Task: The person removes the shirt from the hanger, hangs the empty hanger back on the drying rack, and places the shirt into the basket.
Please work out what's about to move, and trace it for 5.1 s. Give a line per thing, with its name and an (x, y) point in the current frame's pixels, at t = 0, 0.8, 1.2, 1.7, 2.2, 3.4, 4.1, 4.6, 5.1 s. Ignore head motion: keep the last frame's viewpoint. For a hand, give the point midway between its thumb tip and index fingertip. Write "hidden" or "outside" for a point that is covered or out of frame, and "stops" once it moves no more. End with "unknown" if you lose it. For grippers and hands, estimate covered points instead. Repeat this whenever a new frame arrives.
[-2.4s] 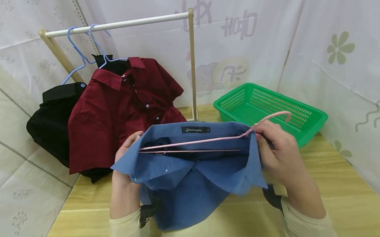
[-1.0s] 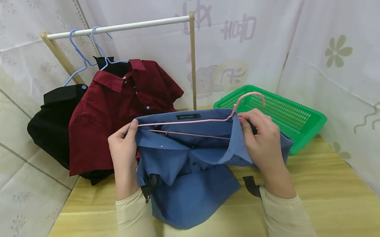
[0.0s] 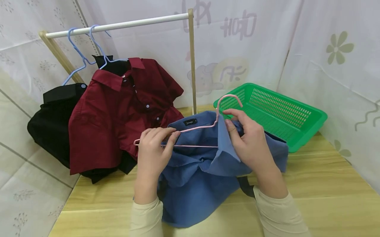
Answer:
blue collared shirt: (211, 165) (206, 171) (206, 172) (205, 172) (204, 172) stops
pink hanger: (216, 132) (209, 141) (197, 140) (186, 140) (182, 140) (174, 134) (143, 125) (124, 114) (119, 108)
left hand: (182, 132) (183, 145) (171, 144) (161, 145) (157, 146) (133, 148) (104, 151) (88, 151) (80, 150)
right hand: (233, 118) (216, 139) (220, 139) (226, 144) (236, 146) (254, 137) (256, 132) (239, 144) (232, 129)

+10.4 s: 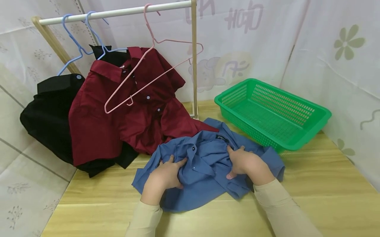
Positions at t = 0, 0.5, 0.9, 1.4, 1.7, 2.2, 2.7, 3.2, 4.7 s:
blue collared shirt: (207, 166) (203, 159) (203, 157) (200, 155) (200, 138) (191, 133) (189, 139) (199, 142) (201, 129)
left hand: (192, 174) (190, 166) (187, 160) (180, 155) (172, 138) (187, 134) (211, 147) (208, 149) (201, 137)
right hand: (234, 162) (230, 154) (230, 155) (234, 155) (233, 136) (207, 134) (204, 142) (210, 143) (223, 135)

